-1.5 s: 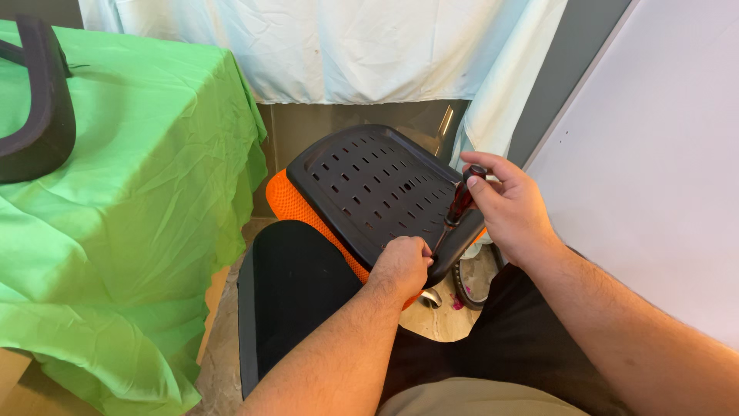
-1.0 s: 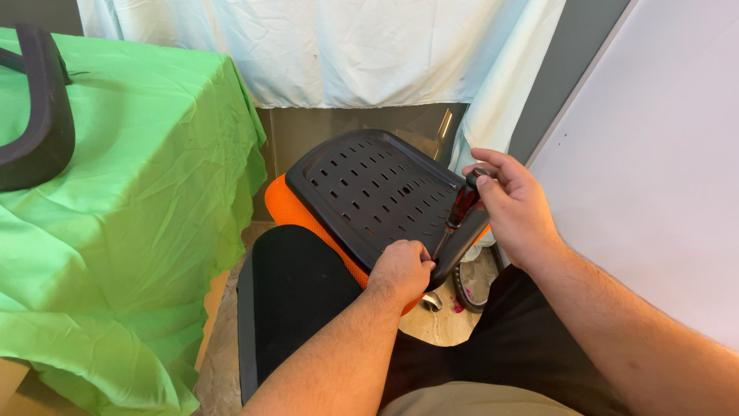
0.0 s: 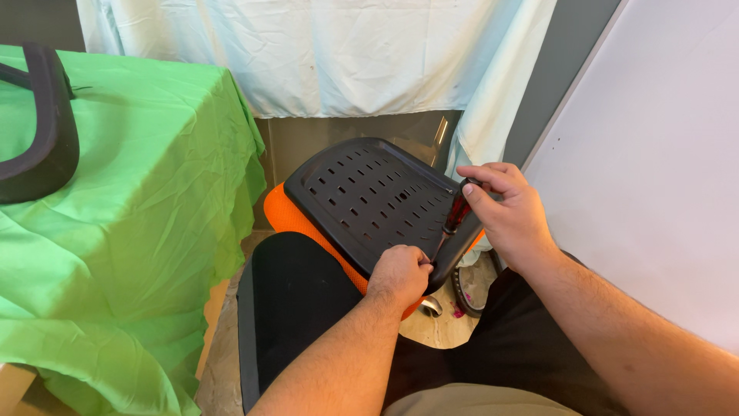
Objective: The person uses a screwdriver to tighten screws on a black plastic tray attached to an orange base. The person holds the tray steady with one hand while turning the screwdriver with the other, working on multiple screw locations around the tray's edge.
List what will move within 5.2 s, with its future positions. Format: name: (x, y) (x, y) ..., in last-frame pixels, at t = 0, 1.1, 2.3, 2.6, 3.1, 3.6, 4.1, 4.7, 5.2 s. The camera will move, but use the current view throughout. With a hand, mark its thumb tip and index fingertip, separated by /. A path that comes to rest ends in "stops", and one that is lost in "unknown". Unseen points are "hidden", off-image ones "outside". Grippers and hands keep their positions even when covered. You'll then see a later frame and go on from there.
right hand: (469, 186)/(459, 172) (483, 184)/(467, 166) (483, 186)/(469, 168) (486, 185)/(469, 167) (475, 185)/(467, 163) (488, 181)/(474, 164) (480, 185)/(470, 166) stops

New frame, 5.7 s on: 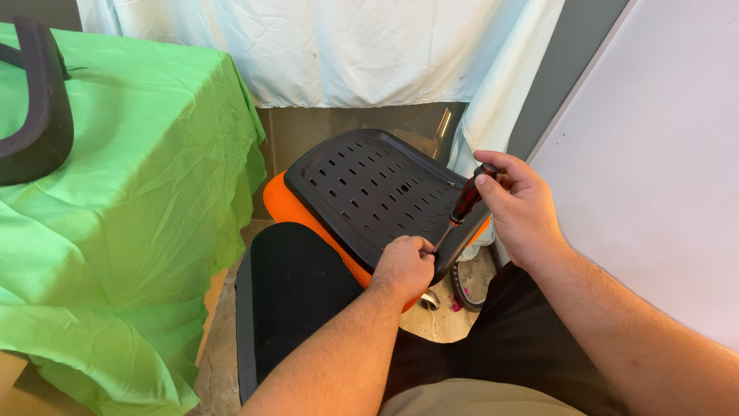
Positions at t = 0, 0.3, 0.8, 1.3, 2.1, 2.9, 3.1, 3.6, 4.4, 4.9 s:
right hand: (480, 178)/(475, 157) (480, 176)/(473, 157) (492, 176)/(478, 153) (486, 175)/(475, 156) (478, 174)/(472, 154) (483, 171)/(476, 154) (496, 173)/(480, 153) (481, 177)/(473, 154) (483, 176)/(475, 159) (492, 173)/(477, 153)

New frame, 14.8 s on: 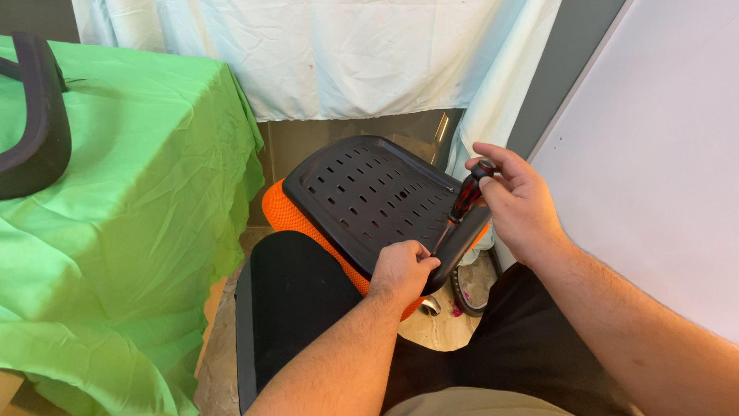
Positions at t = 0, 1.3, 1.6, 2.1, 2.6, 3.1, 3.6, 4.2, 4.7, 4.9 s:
red and black screwdriver: (466, 198) (463, 195) (459, 197) (451, 200) (472, 197) (452, 239) (441, 234) (449, 222) (464, 220) (458, 224)
left hand: (435, 263)/(427, 263) (439, 262)/(428, 260) (438, 258)/(433, 257) (440, 258)/(424, 259) (427, 243)/(424, 244) (464, 269)/(441, 254) (417, 267)/(410, 246) (432, 256)/(444, 238) (431, 253)/(444, 231) (421, 250)/(433, 231)
right hand: (484, 177)/(474, 150) (485, 168)/(469, 150) (472, 179)/(472, 148) (462, 184)/(459, 153) (488, 191)/(492, 170) (468, 243)/(473, 227) (460, 241)/(465, 225) (465, 239)/(478, 227) (475, 236)/(490, 224) (473, 238)/(484, 226)

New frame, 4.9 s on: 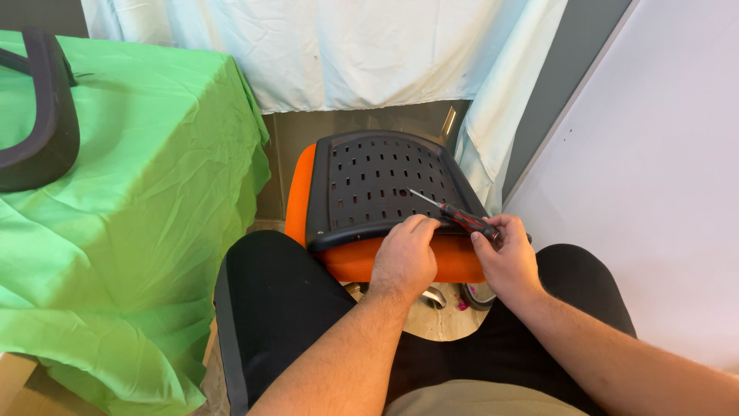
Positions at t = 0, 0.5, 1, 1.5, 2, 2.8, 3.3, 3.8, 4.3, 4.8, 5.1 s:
red and black screwdriver: (461, 217) (448, 226) (475, 235) (445, 225) (442, 218) (453, 229) (450, 234) (461, 228) (496, 230) (489, 229) (490, 232)
black perforated tray on orange chair base: (385, 186) (388, 184) (399, 187) stops
left hand: (423, 243)/(435, 224) (384, 225)/(391, 205) (452, 248)/(456, 238) (451, 258)/(462, 217) (450, 249)/(464, 214) (433, 249)/(430, 233) (436, 245)/(434, 228) (448, 239)/(449, 216) (455, 294)/(432, 272) (429, 244)/(431, 241) (438, 237)/(443, 231)
right hand: (475, 232)/(487, 220) (469, 233)/(481, 225) (469, 234)/(474, 230) (458, 234)/(472, 226) (462, 233)/(474, 226) (460, 244)/(459, 242) (432, 267)/(430, 261) (447, 252)/(448, 205) (490, 226)/(498, 225) (480, 233)/(505, 197) (483, 234)/(503, 204)

